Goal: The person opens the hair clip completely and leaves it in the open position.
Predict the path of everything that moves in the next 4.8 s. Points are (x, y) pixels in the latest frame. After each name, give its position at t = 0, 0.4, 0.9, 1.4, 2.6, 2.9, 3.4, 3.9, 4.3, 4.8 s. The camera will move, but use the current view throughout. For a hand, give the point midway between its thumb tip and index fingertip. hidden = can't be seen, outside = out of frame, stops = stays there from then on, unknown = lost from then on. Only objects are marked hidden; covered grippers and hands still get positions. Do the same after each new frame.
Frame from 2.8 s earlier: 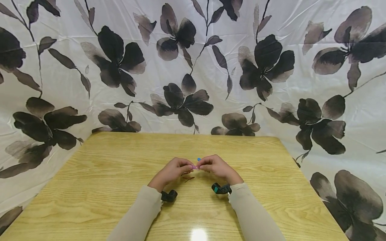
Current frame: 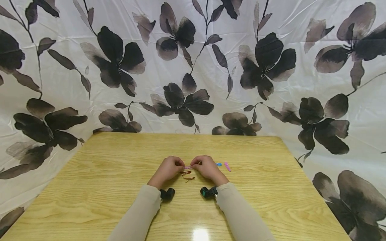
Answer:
left hand: (180, 167) (180, 167) (179, 168) (179, 167) (184, 157) (187, 155) (192, 156) (192, 158) stops
right hand: (186, 165) (186, 165) (186, 166) (186, 166) (197, 153) (199, 152) (200, 155) (200, 159) stops

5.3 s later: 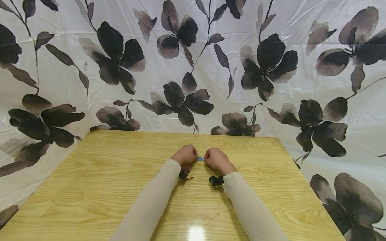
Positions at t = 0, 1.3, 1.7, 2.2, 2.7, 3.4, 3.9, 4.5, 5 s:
blue snap hair clip: (201, 159) (198, 161) (198, 163) (198, 164) (197, 166) (198, 166) stops
left hand: (191, 159) (189, 160) (189, 161) (190, 163) (188, 165) (189, 165) stops
right hand: (200, 160) (196, 160) (196, 162) (195, 165) (194, 165) (195, 166) stops

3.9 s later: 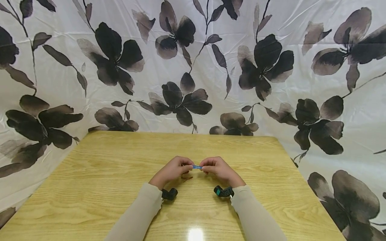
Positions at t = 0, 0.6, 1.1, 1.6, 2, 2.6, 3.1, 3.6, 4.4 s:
blue snap hair clip: (197, 167) (197, 168) (198, 168) (198, 168) (196, 169) (196, 172) stops

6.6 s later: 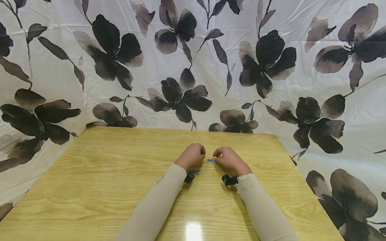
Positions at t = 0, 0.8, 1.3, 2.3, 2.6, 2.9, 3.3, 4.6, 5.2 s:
blue snap hair clip: (212, 161) (212, 160) (212, 161) (210, 155) (209, 154) (208, 155) (206, 157) (201, 158) (200, 159)
left hand: (199, 154) (202, 158) (202, 159) (199, 155) (199, 154) (199, 155) (197, 156) (192, 157) (191, 158)
right hand: (208, 157) (209, 160) (209, 160) (207, 154) (206, 153) (206, 154) (204, 155) (199, 157) (199, 157)

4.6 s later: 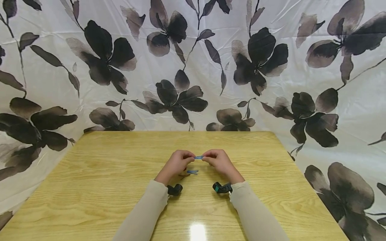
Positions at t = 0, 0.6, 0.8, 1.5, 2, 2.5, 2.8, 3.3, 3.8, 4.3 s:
blue snap hair clip: (198, 158) (198, 159) (198, 159) (199, 160) (198, 160) (197, 161) (197, 162) (196, 164) stops
right hand: (197, 157) (197, 157) (197, 158) (196, 159) (196, 159) (195, 159) (195, 160) (195, 162) (194, 164) (194, 165)

